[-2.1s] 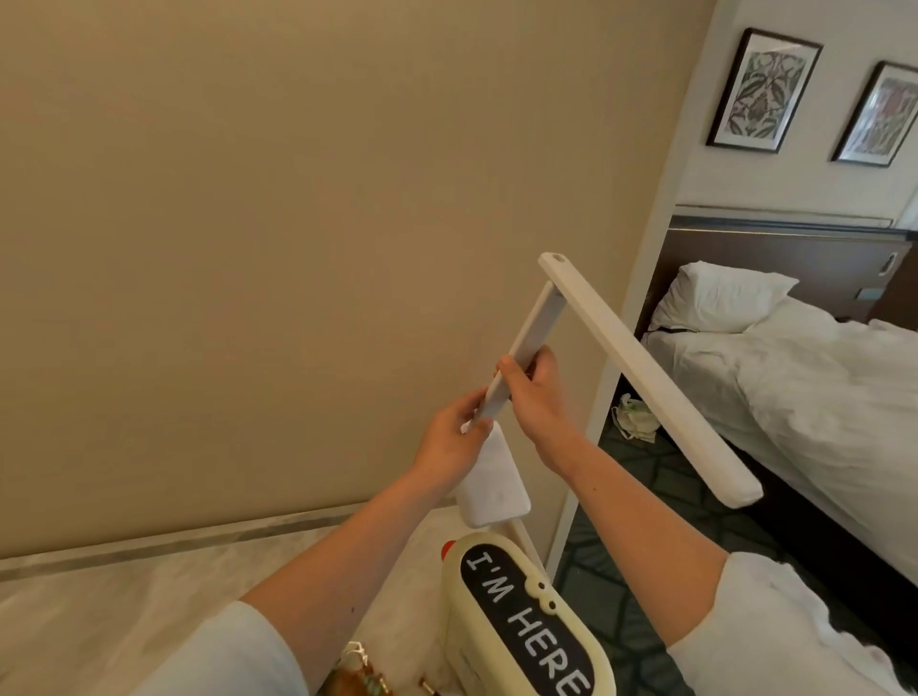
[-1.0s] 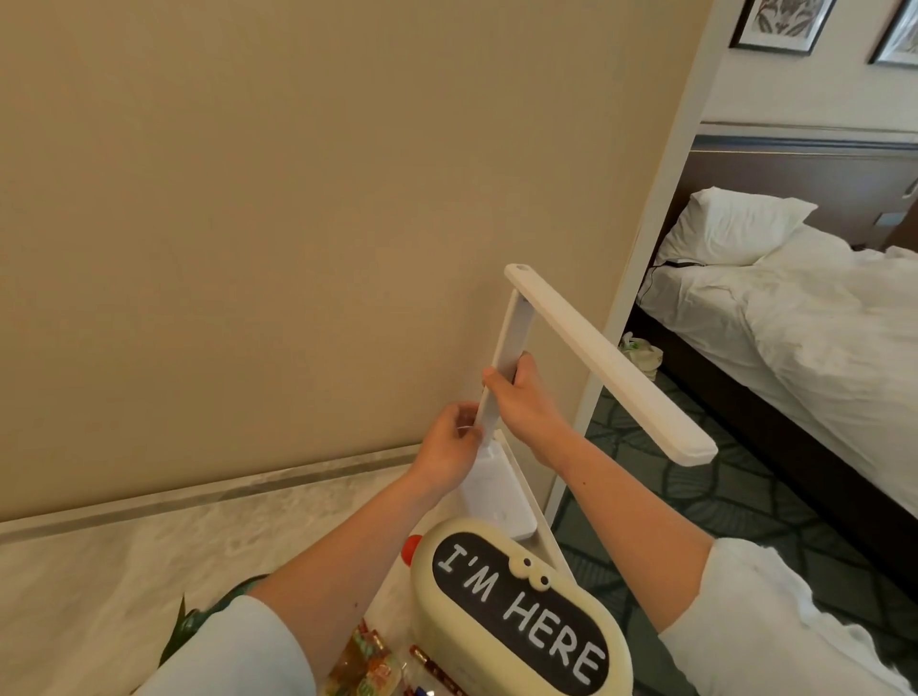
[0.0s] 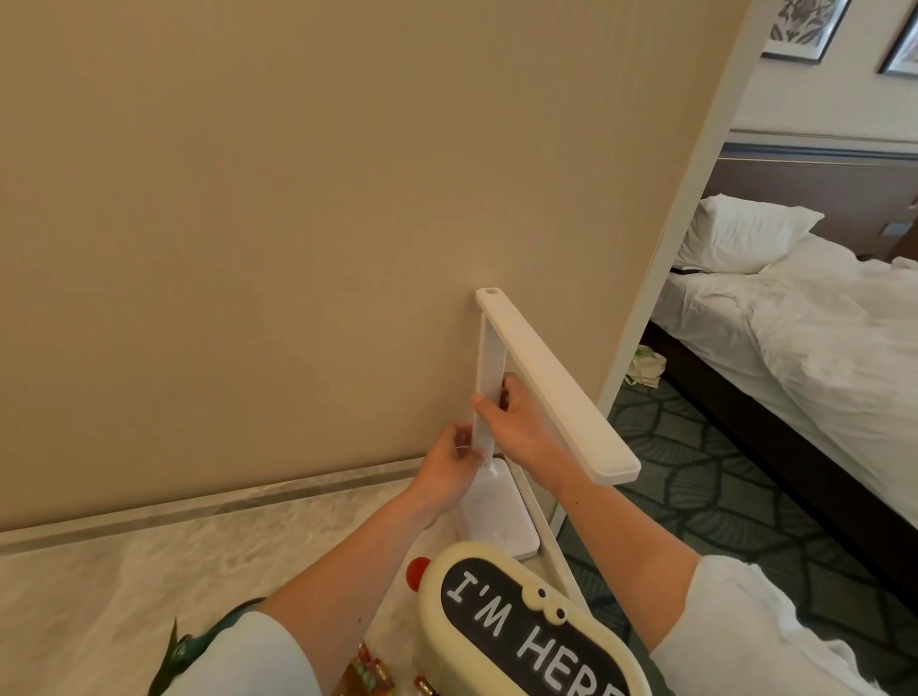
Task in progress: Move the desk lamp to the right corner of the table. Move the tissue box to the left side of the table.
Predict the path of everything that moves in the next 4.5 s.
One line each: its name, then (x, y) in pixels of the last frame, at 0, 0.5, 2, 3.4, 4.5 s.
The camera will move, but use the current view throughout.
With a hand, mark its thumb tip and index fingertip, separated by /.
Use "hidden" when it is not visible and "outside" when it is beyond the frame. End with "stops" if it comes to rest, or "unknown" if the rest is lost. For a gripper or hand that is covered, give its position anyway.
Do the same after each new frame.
white desk lamp: (491, 377) (489, 384) (485, 395) (485, 395) hidden
cream "I'M HERE" tissue box: (524, 639) (524, 639) (524, 639) (265, 598) outside
left hand: (482, 444)/(480, 431) (478, 511)/(456, 469) (443, 503)/(444, 489) (127, 529)/(138, 524) outside
right hand: (469, 391)/(482, 393) (493, 511)/(498, 474) (485, 508)/(483, 491) (173, 602)/(206, 540) outside

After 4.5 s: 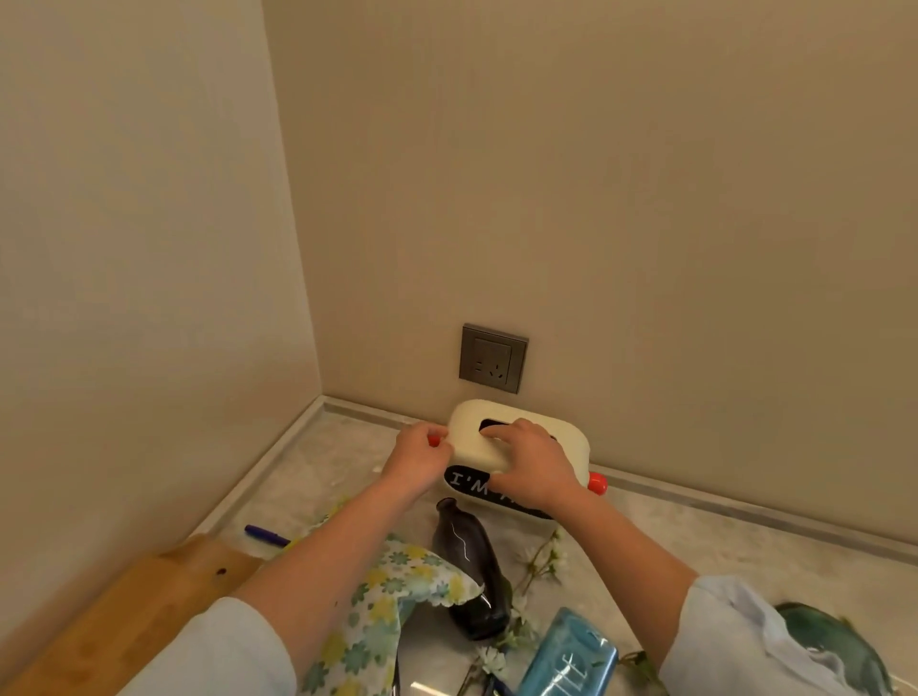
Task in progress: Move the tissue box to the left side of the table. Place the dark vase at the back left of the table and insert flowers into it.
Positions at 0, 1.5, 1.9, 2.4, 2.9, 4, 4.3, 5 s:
cream "I'M HERE" tissue box: (516, 456) (491, 457) stops
dark glass vase: (472, 571) (472, 571) (472, 571) (477, 577) (465, 547) (339, 408) (334, 397) (328, 387)
left hand: (445, 444)/(445, 432) (419, 430)/(419, 424) (423, 477)/(430, 461) (444, 530)/(432, 526) (446, 510)/(432, 510) (303, 411)/(327, 377) (299, 415)/(316, 374) (297, 415)/(308, 372)
right hand: (492, 478)/(482, 428) (464, 458)/(458, 418) (470, 506)/(467, 475) (469, 536)/(480, 530) (448, 525)/(468, 543) (332, 419)/(352, 392) (327, 409)/(349, 383) (317, 400)/(341, 375)

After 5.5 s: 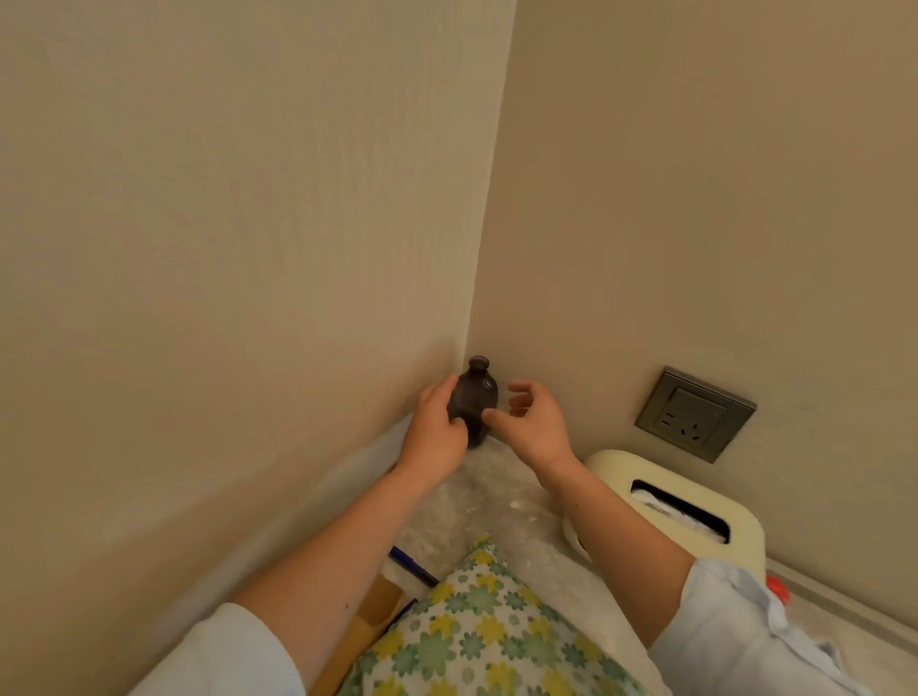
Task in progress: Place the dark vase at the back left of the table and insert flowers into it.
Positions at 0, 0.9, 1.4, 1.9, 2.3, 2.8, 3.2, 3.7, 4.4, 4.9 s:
white flower sprig: outside outside outside (772, 648) (762, 561) (588, 385) (510, 248) (498, 249) (490, 306) (500, 308)
left hand: (456, 423)/(455, 374) outside/(746, 670) outside/(701, 672) (810, 666)/(737, 525) (777, 591)/(683, 460) (592, 402)/(555, 336) (501, 262)/(502, 254) (489, 257)/(494, 249) (472, 335)/(472, 313) (465, 362)/(458, 330)
right hand: (484, 412)/(508, 387) outside/(781, 672) outside (824, 676)/(803, 641) (817, 570)/(773, 517) (595, 377)/(580, 363) (509, 243)/(504, 241) (500, 245)/(497, 242) (487, 315)/(485, 312) (503, 337)/(517, 304)

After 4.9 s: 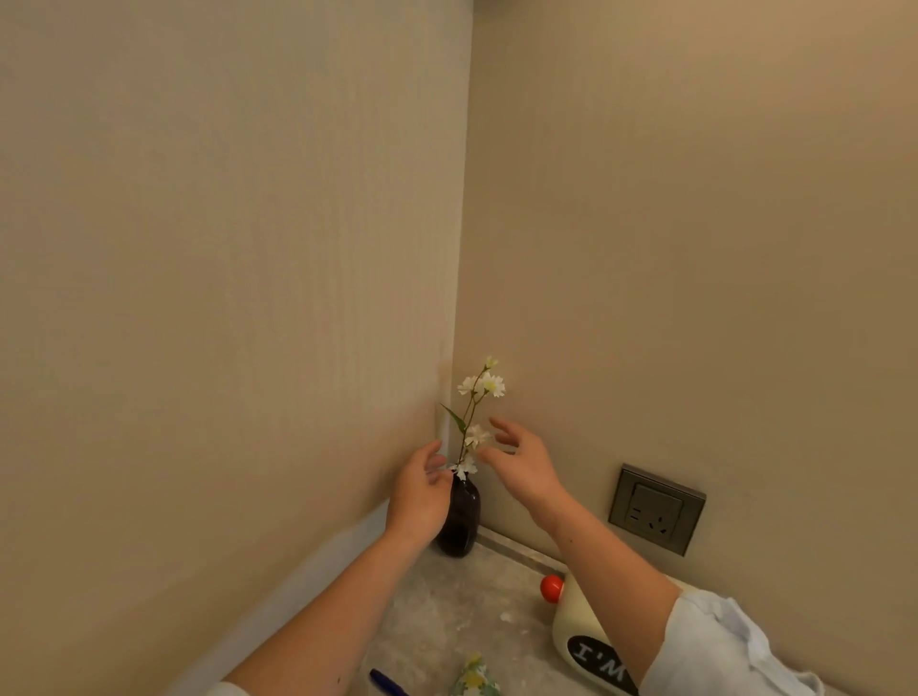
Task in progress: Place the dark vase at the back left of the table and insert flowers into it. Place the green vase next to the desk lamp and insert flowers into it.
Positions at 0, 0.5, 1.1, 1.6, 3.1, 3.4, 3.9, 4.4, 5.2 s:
left hand: (446, 473)/(439, 442) (534, 534)/(536, 508) outside outside outside outside outside outside outside
right hand: (478, 448)/(488, 416) (607, 556)/(594, 515) outside outside outside outside outside outside outside

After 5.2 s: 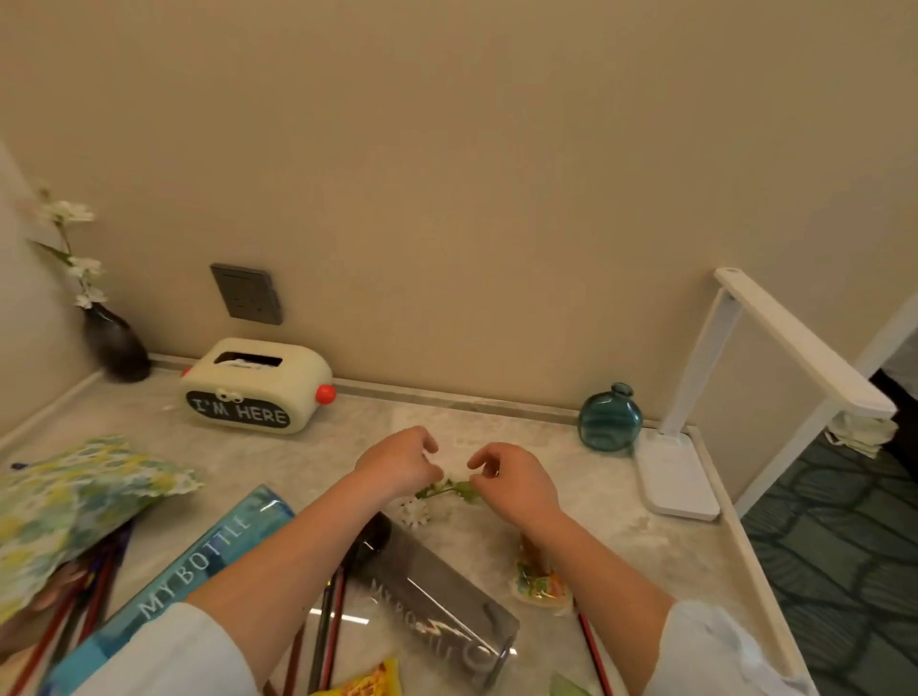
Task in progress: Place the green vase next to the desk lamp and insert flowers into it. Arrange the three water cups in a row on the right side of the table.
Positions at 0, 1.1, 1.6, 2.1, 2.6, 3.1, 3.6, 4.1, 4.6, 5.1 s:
white flower sprig: (438, 495) (471, 360) (575, 248) (648, 239) (643, 284) (644, 310) (649, 319) (656, 321) stops
left hand: (443, 469)/(436, 449) (483, 378)/(479, 372) (580, 291)/(580, 283) (647, 271)/(649, 265) (641, 314)/(645, 304) (635, 347)/(638, 342) (620, 354)/(624, 348) (564, 393)/(567, 383) (492, 503)/(498, 487) (396, 536)/(414, 517)
right hand: (473, 475)/(466, 464) (487, 357)/(487, 353) (578, 249)/(575, 248) (650, 232)/(638, 232) (645, 282)/(636, 280) (640, 317)/(630, 322) (646, 331)/(652, 323) (620, 405)/(623, 386) (524, 523)/(516, 506) (400, 607)/(427, 538)

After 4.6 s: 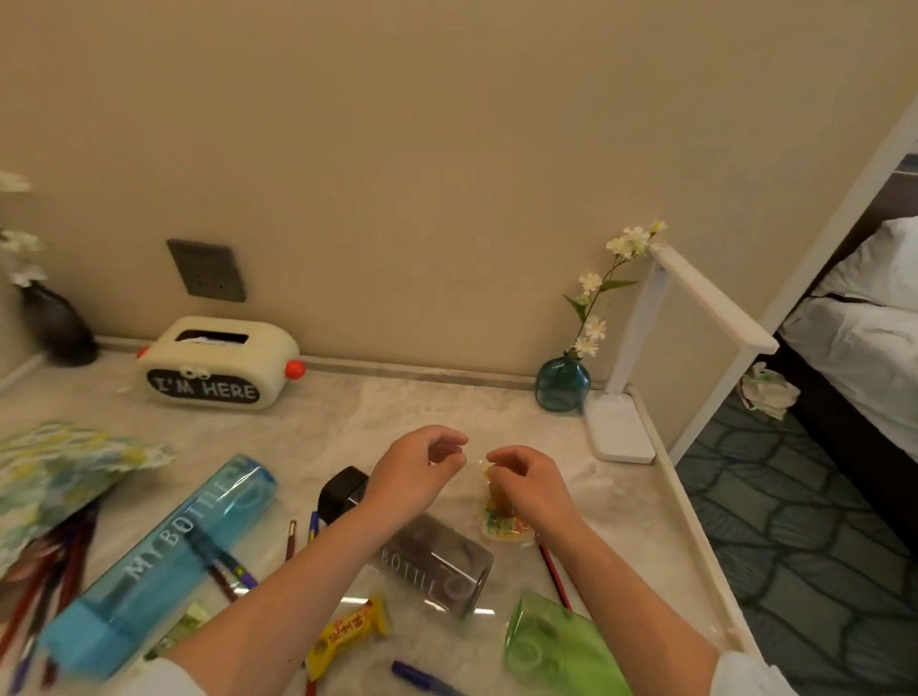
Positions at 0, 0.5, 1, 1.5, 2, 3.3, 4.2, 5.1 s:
gray water bottle with black cap: (412, 545) (421, 542) (429, 462) (494, 368) (515, 359) (526, 353) stops
left hand: (464, 453)/(469, 439) (377, 487)/(393, 469) (386, 406)/(349, 368) (476, 341)/(472, 322) (494, 347)/(504, 325) (504, 385)/(503, 369) (503, 399)/(498, 383) (564, 588)/(567, 547)
right hand: (492, 470)/(485, 456) (384, 547)/(404, 491) (412, 464)/(427, 427) (486, 372)/(504, 337) (516, 375)/(529, 340) (527, 401)/(542, 383) (532, 413)/(540, 394) (576, 538)/(562, 520)

